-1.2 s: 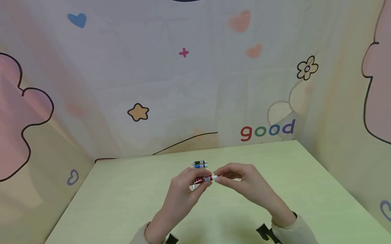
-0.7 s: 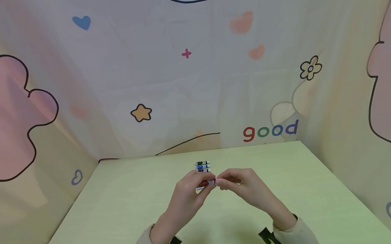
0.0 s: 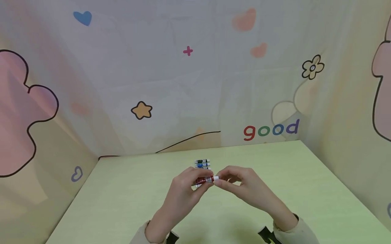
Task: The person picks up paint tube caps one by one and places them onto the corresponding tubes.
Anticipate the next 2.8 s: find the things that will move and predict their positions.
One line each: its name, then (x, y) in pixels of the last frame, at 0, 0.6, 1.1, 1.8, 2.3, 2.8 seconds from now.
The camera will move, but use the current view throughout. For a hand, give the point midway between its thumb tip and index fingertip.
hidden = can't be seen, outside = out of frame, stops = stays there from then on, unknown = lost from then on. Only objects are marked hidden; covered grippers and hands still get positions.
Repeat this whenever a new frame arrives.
left hand: (214, 176) (216, 179) (216, 180) (206, 173) (201, 172) unknown

